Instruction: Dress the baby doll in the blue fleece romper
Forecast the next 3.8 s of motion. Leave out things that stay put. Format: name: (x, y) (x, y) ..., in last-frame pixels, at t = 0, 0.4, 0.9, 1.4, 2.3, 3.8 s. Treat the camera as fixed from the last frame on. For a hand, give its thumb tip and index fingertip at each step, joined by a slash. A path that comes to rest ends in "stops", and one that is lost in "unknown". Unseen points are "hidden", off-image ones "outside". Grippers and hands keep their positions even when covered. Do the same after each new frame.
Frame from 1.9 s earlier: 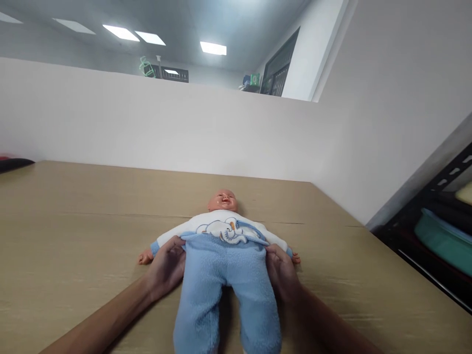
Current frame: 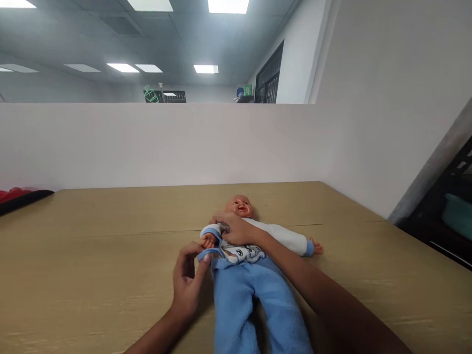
blue fleece romper: (249, 281) (252, 285) (249, 290) (250, 293) (253, 289) (242, 281)
left hand: (209, 257)/(205, 257) (203, 243)/(195, 245) (209, 235)/(206, 239) (218, 254)/(206, 245) (210, 255)/(210, 243) (208, 241)/(205, 226)
right hand: (226, 237)/(216, 233) (225, 239)/(215, 240) (218, 233)/(217, 239) (208, 242)/(213, 238) (221, 218)/(224, 221) (295, 257)/(284, 235)

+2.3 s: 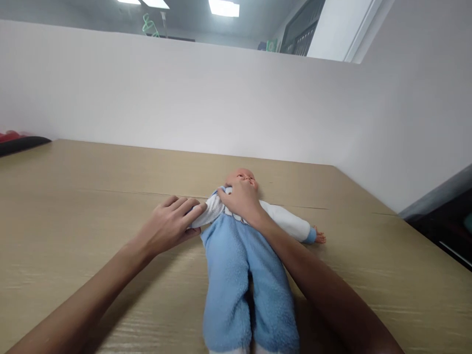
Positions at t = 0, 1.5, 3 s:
baby doll in white shirt: (237, 229) (240, 226) (247, 225)
blue fleece romper: (243, 258) (234, 251) (237, 248)
left hand: (204, 224)/(205, 211) (203, 210)/(202, 194) (290, 216)/(284, 217)
right hand: (219, 189)/(222, 192) (291, 236)/(285, 214) (283, 237)/(283, 231)

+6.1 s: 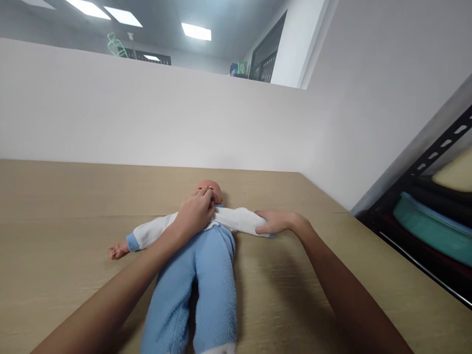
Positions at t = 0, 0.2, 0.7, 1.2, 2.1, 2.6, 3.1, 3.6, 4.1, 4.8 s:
baby doll in white shirt: (201, 239) (202, 238) (206, 244) (206, 244) (208, 235) (203, 228) (181, 224) (163, 222) (166, 220) (170, 219)
blue fleece romper: (197, 265) (198, 264) (198, 270) (213, 265) (212, 266) (189, 271) (158, 266) (133, 262) (137, 266) (143, 262)
left hand: (212, 204)/(215, 204) (215, 203)/(213, 202) (177, 236)/(176, 235) (180, 238)/(179, 244) (253, 229)/(256, 216) (218, 172)/(222, 179) unknown
right hand: (258, 232)/(251, 224) (256, 226)/(247, 211) (232, 248)/(232, 243) (239, 233)/(243, 230) (257, 247)/(263, 255) (244, 249)/(245, 249) (192, 260)/(192, 243) (176, 237)/(183, 233) (180, 230)/(193, 216) (180, 201)/(184, 202)

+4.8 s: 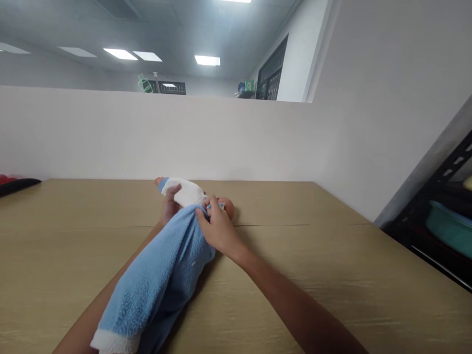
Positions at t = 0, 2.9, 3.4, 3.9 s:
baby doll in white shirt: (189, 228) (202, 236) (216, 259) (230, 281)
blue fleece romper: (168, 265) (180, 277) (202, 302) (223, 327)
left hand: (183, 187)/(189, 184) (209, 202)/(213, 190) (195, 233)/(199, 224) (201, 254)/(202, 261)
right hand: (199, 212)/(202, 212) (230, 212)/(227, 216) unknown

